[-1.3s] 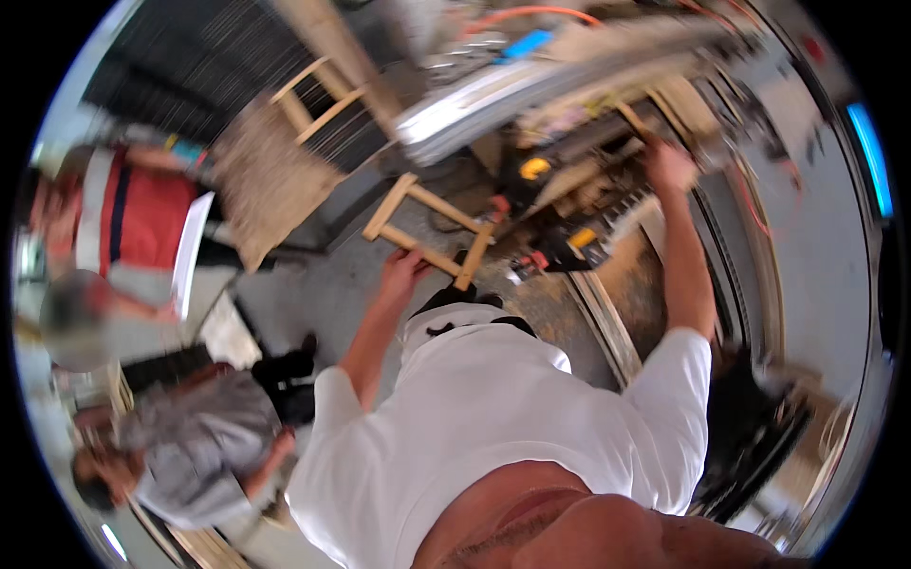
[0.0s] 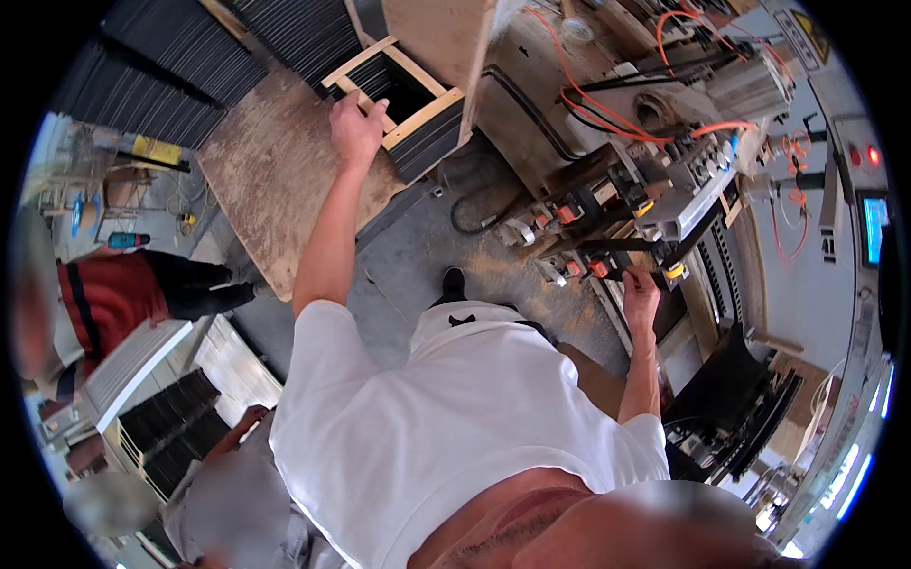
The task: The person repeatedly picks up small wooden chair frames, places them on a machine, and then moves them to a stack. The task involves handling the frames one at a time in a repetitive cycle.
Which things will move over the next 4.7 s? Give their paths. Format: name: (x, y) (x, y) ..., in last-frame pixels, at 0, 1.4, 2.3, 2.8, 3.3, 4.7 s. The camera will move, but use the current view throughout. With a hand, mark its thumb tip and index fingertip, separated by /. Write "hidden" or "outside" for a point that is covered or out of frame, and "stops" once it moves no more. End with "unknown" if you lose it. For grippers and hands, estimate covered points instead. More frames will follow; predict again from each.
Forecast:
small wooden chair frame: (729, 199) (729, 199) (675, 247) (620, 279) (576, 277) (356, 117)
small wooden chair frame: hidden (712, 494) (717, 201) (717, 173) (715, 165) (728, 189)
left hand: (382, 102)/(357, 94) (681, 203)/(677, 201) (638, 245)/(637, 243) (568, 282)/(568, 277) (546, 276)/(542, 273) (318, 122)/(323, 123)
right hand: (627, 274)/(630, 268) (686, 513)/(695, 511) (703, 225)/(706, 213) (704, 191)/(703, 177) (712, 186)/(710, 177) (648, 251)/(649, 242)

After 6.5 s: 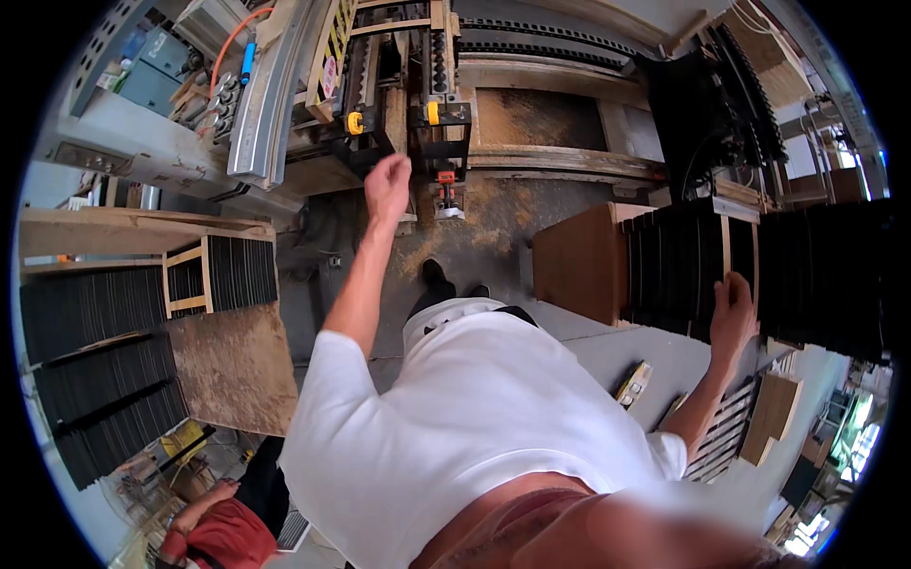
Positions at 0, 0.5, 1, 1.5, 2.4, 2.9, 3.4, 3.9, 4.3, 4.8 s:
small wooden chair frame: (399, 17) (399, 17) (395, 67) (385, 181) (383, 229) (353, 251) (225, 322) (191, 282) (180, 285) (183, 282)
small wooden chair frame: (739, 263) (744, 215) (467, 35) (389, 26) (379, 16) (384, 13) (365, 18) (401, 18) stops
left hand: (407, 162)/(406, 159) (393, 31)/(397, 42) (394, 96)/(401, 96) (386, 231)/(391, 226) (387, 255)/(391, 257) (363, 277)/(368, 276) (229, 351)/(236, 347) (186, 300)/(189, 308) (220, 275)/(205, 271) (215, 262)/(190, 263)
right hand: (721, 285)/(732, 276) (733, 250)/(741, 234) (478, 60)/(471, 51) (396, 46)/(384, 43) (394, 32)/(383, 30) (396, 26)/(394, 23) (374, 19)/(370, 12) (413, 186)/(410, 181) (418, 200)/(415, 193) (517, 222)/(513, 207)

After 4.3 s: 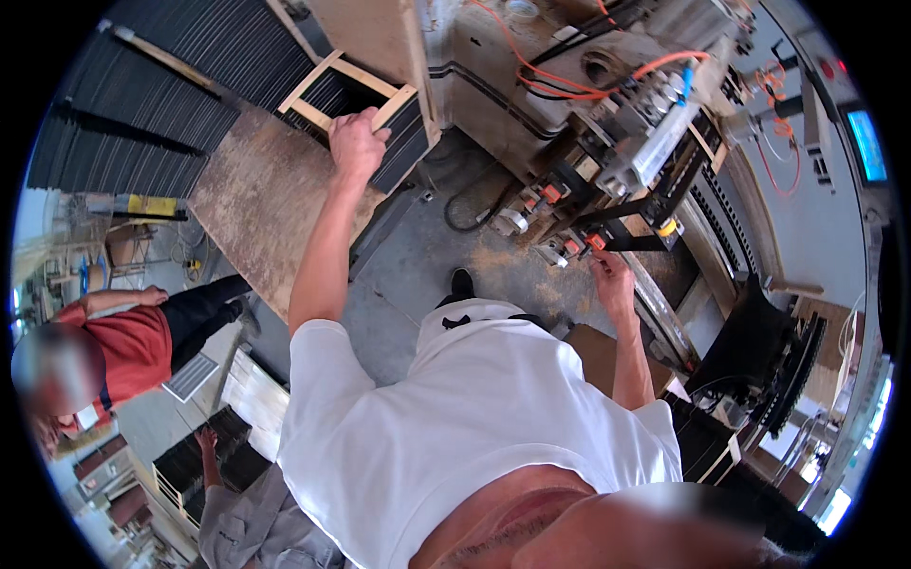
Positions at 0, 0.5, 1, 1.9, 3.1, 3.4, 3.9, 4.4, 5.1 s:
small wooden chair frame: (707, 142) (707, 142) (707, 142) (690, 129) (566, 243) (545, 254) (528, 250) (373, 191) (348, 96)
small wooden chair frame: (716, 467) (716, 467) (712, 471) (770, 327) (691, 114) (686, 108) (696, 114) (706, 119) (710, 146)
left hand: (388, 132)/(376, 112) (386, 113)/(362, 86) (575, 245)/(577, 232) (671, 130)/(670, 134) (542, 263)/(538, 262) (532, 263)/(529, 262) (514, 264)/(512, 260) (350, 228)/(354, 221) (320, 106)/(310, 108)
right hand: (597, 262)/(598, 254) (649, 353)/(656, 344) (695, 477)/(702, 477) (749, 363)/(757, 353) (684, 132)/(681, 126) (688, 131)/(687, 120) (690, 130)/(687, 118) (704, 122)/(708, 113) (586, 265)/(589, 254)

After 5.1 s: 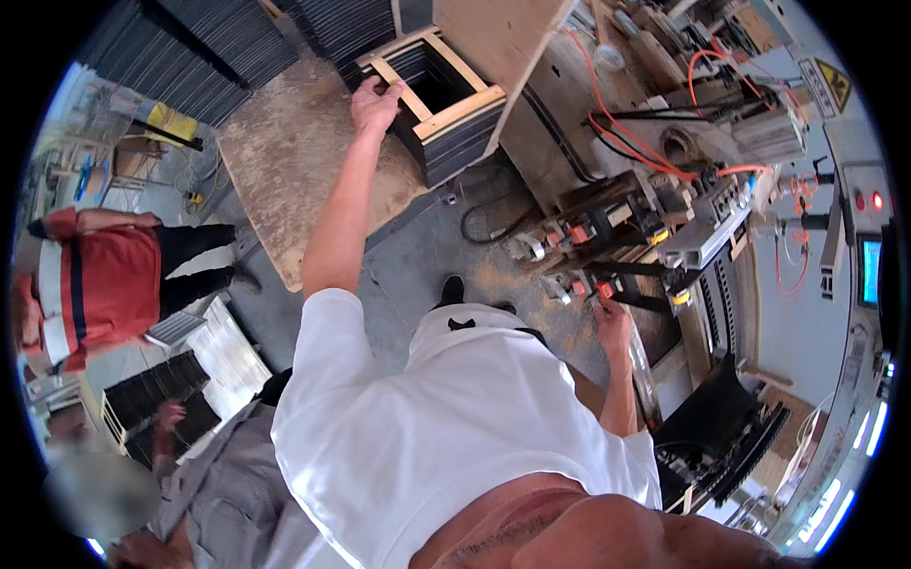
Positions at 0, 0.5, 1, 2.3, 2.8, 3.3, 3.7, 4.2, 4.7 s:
small wooden chair frame: (739, 239) (739, 239) (739, 239) (730, 216) (689, 293) (626, 289) (611, 291) (593, 285) (530, 256)
small wooden chair frame: (669, 517) (669, 517) (669, 517) (747, 396) (718, 224) (727, 205) (727, 202) stops
left hand: (401, 82)/(387, 80) (469, 119)/(466, 97) (478, 118)/(468, 87) (707, 205)/(705, 209) (627, 289)/(626, 288) (567, 296)/(567, 298) (568, 296)/(562, 298) (557, 294)/(553, 295) (490, 274)/(491, 266)
right hand: (598, 310)/(603, 300) (598, 325)/(602, 315) (652, 419)/(663, 409) (719, 422)/(730, 416) (702, 240)/(705, 230) (715, 213)/(715, 203) stops

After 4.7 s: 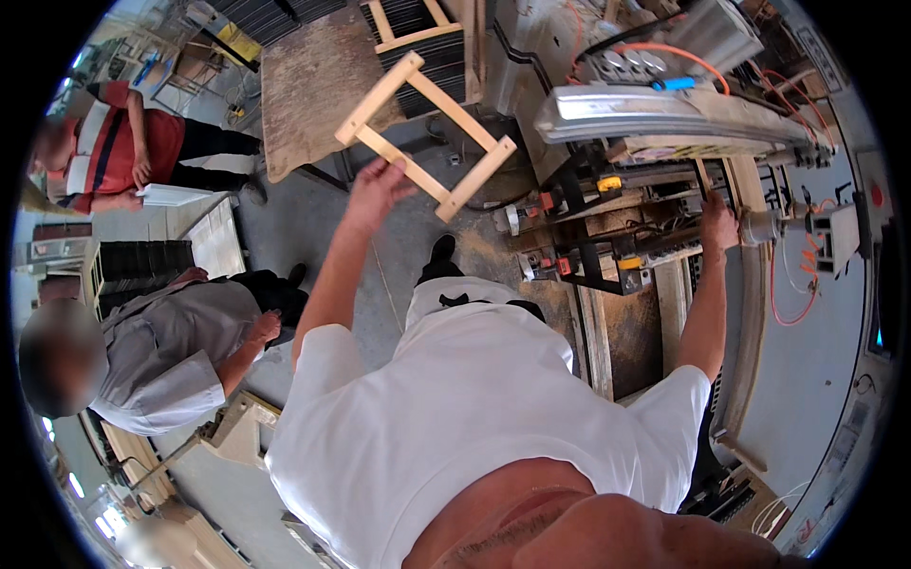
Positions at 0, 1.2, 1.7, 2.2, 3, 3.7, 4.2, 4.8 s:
small wooden chair frame: (424, 137) (409, 10) stops
small wooden chair frame: (716, 182) (721, 209) (721, 209) (721, 209) (712, 197) (561, 230) (516, 216) (507, 213)
small wooden chair frame: (554, 545) (554, 545) (554, 545) (535, 548) (706, 404) (711, 200) (722, 195) (722, 195)
left hand: (398, 161)/(407, 160) (433, 44)/(435, 26) (456, 89)/(457, 77) (610, 229)/(613, 224) (698, 193)/(695, 197) (511, 235)/(519, 236) (483, 223)/(485, 225) (480, 220)/(480, 223)
right hand: (707, 203)/(713, 194) (573, 256)/(579, 253) (593, 454)/(611, 455) (529, 531)/(535, 536) (665, 419)/(682, 416) (685, 201)/(689, 191) (699, 197)/(702, 186) (701, 197)/(704, 187)

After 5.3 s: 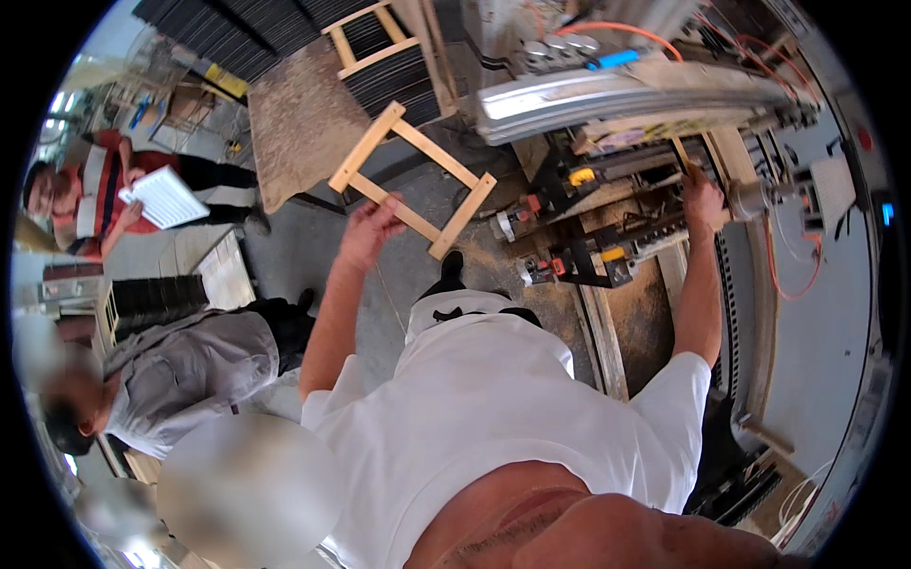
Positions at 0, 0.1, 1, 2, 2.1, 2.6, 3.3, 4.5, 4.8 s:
small wooden chair frame: (413, 179) (376, 158) (367, 40) stops
small wooden chair frame: (700, 159) (696, 157) (700, 181) (700, 181) (700, 181) (700, 181) (666, 189) (498, 223) (492, 224)
small wooden chair frame: (554, 543) (554, 543) (554, 543) (554, 543) (547, 545) (549, 540) (709, 289) (698, 168) (702, 166)
left hand: (389, 200)/(398, 198) (355, 183)/(364, 179) (356, 46)/(340, 41) (436, 163)/(439, 152) (485, 231)/(492, 223) (648, 205)/(648, 201) (640, 195)/(640, 199) (461, 233)/(462, 234) (461, 233)/(461, 236)
right hand: (685, 177)/(690, 164) (685, 176)/(692, 164) (587, 256)/(593, 251) (549, 519)/(567, 527) (529, 526)/(547, 535) (534, 539)/(545, 543) (674, 318)/(684, 307) (686, 183)/(686, 170) (686, 183)/(687, 170)

